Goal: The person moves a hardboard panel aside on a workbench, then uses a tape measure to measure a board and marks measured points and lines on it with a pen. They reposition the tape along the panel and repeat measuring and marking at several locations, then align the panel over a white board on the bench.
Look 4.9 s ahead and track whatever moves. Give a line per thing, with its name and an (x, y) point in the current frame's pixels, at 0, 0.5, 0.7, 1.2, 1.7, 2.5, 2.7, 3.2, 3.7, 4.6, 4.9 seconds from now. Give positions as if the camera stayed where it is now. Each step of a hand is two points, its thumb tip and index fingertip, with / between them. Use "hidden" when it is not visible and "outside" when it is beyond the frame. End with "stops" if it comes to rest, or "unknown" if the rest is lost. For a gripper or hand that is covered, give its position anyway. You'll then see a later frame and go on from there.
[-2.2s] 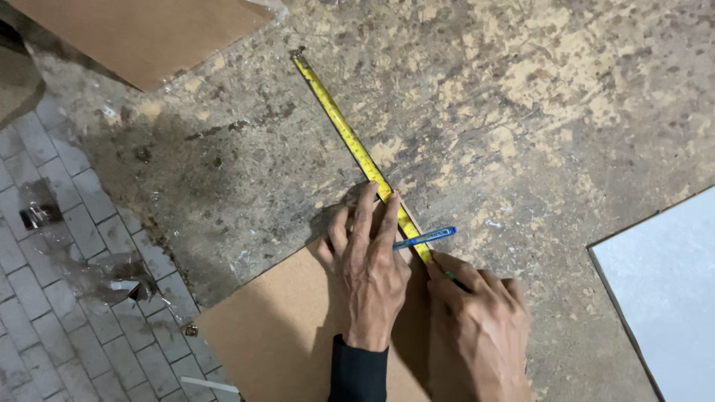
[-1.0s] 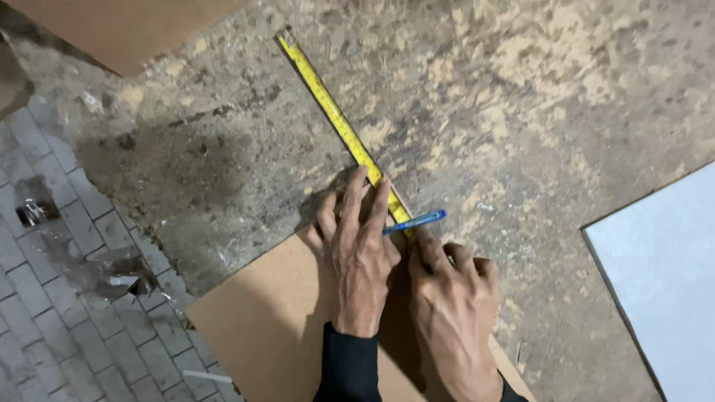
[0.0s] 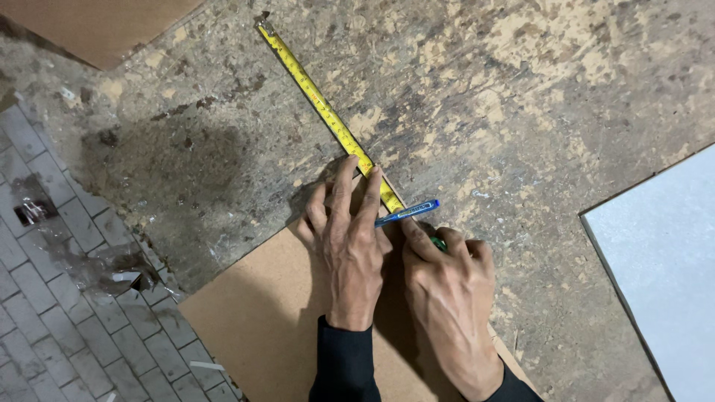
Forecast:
blue pen: (407, 213) (312, 238) (316, 182) (348, 180) (361, 170) (365, 170) (365, 173) (360, 171) (372, 166) (375, 167) (378, 165)
left hand: (370, 232)/(376, 174) (357, 219)/(358, 191) (388, 191)/(381, 198) (399, 195)/(389, 191) (406, 195)/(385, 195) (406, 197)/(384, 193) (407, 197)/(386, 196) (408, 196)/(387, 196) (407, 190)/(386, 194) stops
right hand: (414, 256)/(412, 247) (415, 252)/(407, 229) (414, 255)/(404, 225) (414, 259)/(405, 222) (418, 261)/(404, 223) (416, 265)/(405, 230) (419, 261)/(404, 226) (416, 264)/(405, 232) (418, 255)/(403, 225) (419, 262)/(404, 228) (417, 266)/(407, 237)

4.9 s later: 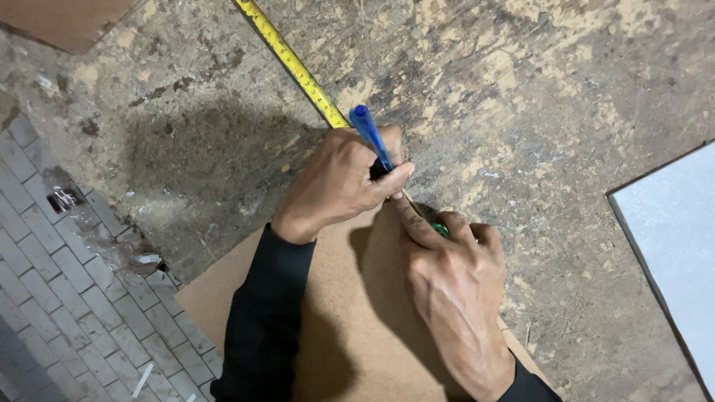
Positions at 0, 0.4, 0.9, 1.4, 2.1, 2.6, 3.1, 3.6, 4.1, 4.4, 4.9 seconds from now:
green tape measure with yellow blade: (328, 109) (326, 103) (324, 124) (288, 206) (317, 200) (290, 251) (255, 295) (253, 290) (236, 247) (235, 246) (224, 247)
blue pen: (374, 140) (350, 140) (363, 221) (238, 354) (382, 340) outside (213, 329) (201, 310) (199, 322) (201, 319) (200, 301)
plain tan board: (363, 346) (363, 346) (363, 346) (363, 346) (432, 332) (464, 301) stops
left hand: (406, 163)/(382, 174) (409, 169)/(386, 170) (353, 196)/(365, 158) (218, 322)/(183, 301) (360, 298)/(308, 279) (317, 377)/(300, 325) (238, 304)/(231, 282) (241, 302)/(237, 283) (237, 306)/(235, 295) (236, 309)/(238, 298) (230, 308)/(242, 297)
right hand: (418, 247)/(407, 217) (420, 243)/(405, 209) (418, 231)/(405, 201) (373, 273)/(354, 254) (408, 264)/(385, 239) (368, 323)/(359, 301) (331, 369)/(324, 343) (300, 377)/(298, 372) (336, 389)/(333, 376) (335, 390)/(333, 380) (312, 385)/(315, 386)

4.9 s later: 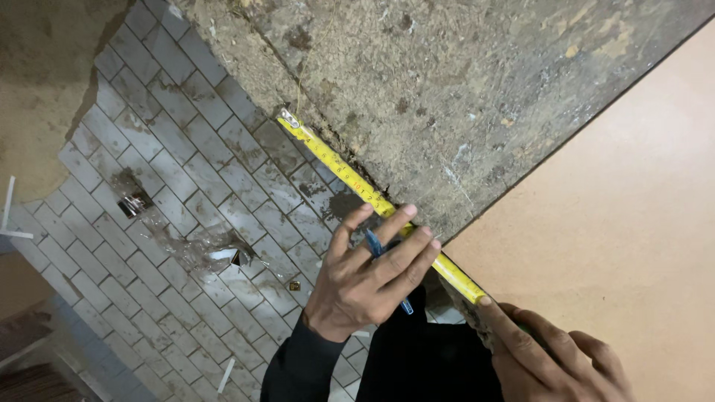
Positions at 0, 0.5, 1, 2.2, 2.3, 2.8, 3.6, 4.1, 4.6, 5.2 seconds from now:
green tape measure with yellow blade: (378, 203) (383, 206) (382, 208) (375, 206) (375, 206) (373, 216) (365, 212) stops
blue pen: (382, 259) (383, 254) (382, 254) (376, 253) (374, 252) (423, 326) (419, 293) (429, 290) (427, 286) (428, 282)
left hand: (419, 264)/(434, 248) (418, 258)/(434, 245) (422, 260)/(435, 252) (415, 260)/(429, 249) (414, 259)/(428, 248) (485, 362)/(500, 298) (465, 299)/(469, 285) (469, 291)/(464, 284) stops
right hand: (502, 350)/(504, 350) (499, 352)/(497, 346) (497, 350)/(503, 357) (496, 345)/(490, 348) (493, 341)/(484, 336) (492, 334)/(487, 347) (490, 340)/(483, 340) (489, 335)/(485, 345) (484, 343)/(483, 347) (481, 348)/(481, 351)

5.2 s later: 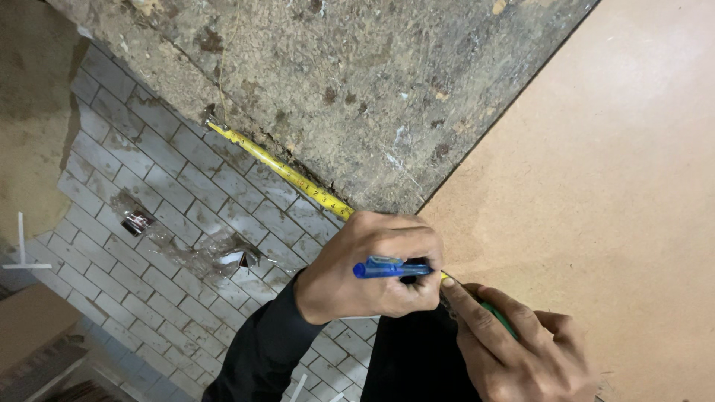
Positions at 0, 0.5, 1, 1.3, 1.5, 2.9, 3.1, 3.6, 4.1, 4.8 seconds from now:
green tape measure with yellow blade: (333, 204) (332, 204) (327, 199) (323, 193) (320, 186) (592, 293) (461, 140) outside outside outside
blue pen: (394, 269) (391, 267) (388, 260) (384, 246) (373, 228) (539, 301) (427, 177) outside outside outside
left hand: (435, 271)/(427, 264) (436, 267)/(428, 261) (433, 266)/(425, 259) (433, 257)/(421, 248) (427, 247)/(416, 237) (555, 301)/(607, 261) (458, 170)/(448, 123) outside outside outside
right hand: (466, 325)/(468, 327) (468, 322)/(469, 325) (466, 314)/(459, 308) (459, 314)/(450, 293) (460, 315)/(447, 284) (659, 275)/(666, 261) (660, 271)/(671, 267) (651, 287)/(677, 288) (647, 295)/(674, 294) (645, 287)/(669, 291)

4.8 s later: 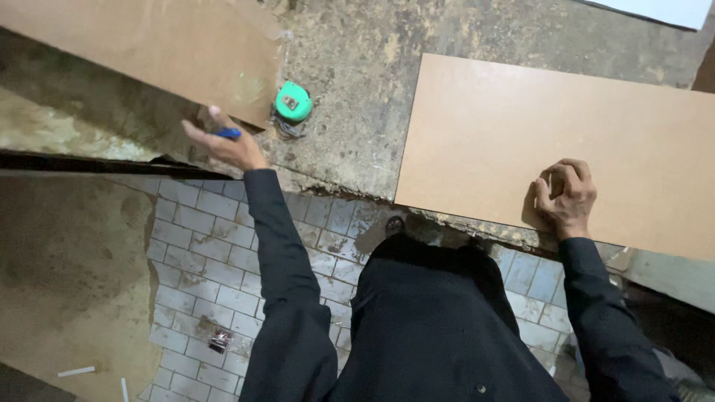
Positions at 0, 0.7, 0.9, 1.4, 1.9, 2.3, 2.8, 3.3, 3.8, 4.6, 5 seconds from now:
blue pen: (228, 133) (236, 174) (354, 214) (433, 246) (433, 254) (435, 261) (437, 263) (433, 262) (427, 261) stops
plastic-wrapped hardboard panel: (151, 47) (284, 44) (472, 109) (491, 152) (491, 144) (486, 147) (486, 149) (483, 152) stops
left hand: (205, 95)/(166, 108) (255, 129)/(249, 149) (384, 191)/(380, 176) (432, 230)/(419, 207) (431, 232)/(421, 209) (432, 238)/(422, 213) (431, 245)/(422, 213) (433, 238)/(423, 214) (428, 233)/(418, 213) stops
right hand: (539, 178)/(549, 173) (539, 166)/(546, 160) (576, 149)/(554, 122) (520, 144)/(552, 116) (450, 146)/(468, 77) (453, 152)/(472, 80) (456, 154)/(474, 80) (456, 153)/(474, 79) (462, 150)/(476, 78) (457, 152)/(477, 79) (456, 156)/(473, 79)

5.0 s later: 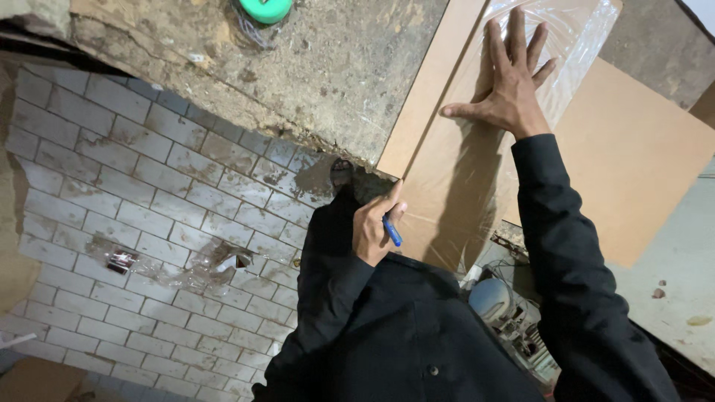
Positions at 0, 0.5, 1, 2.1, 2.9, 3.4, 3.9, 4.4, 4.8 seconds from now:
blue pen: (391, 229) (351, 207) (416, 138) (476, 26) (403, 175) (389, 215) (385, 210) (404, 162) (473, 24)
left hand: (403, 202)/(399, 181) (373, 180)/(376, 169) (425, 136)/(426, 121) (490, 10)/outside (410, 170)/(407, 164) (395, 208)/(393, 203) (391, 201)/(388, 194) (414, 155)/(411, 145) (489, 11)/outside
right hand: (448, 117)/(493, 26) (444, 128)/(491, 26) (437, 126)/(496, 22) (432, 131)/(491, 27) (434, 131)/(489, 27) (438, 126)/(494, 27) (437, 128)/(493, 27) stops

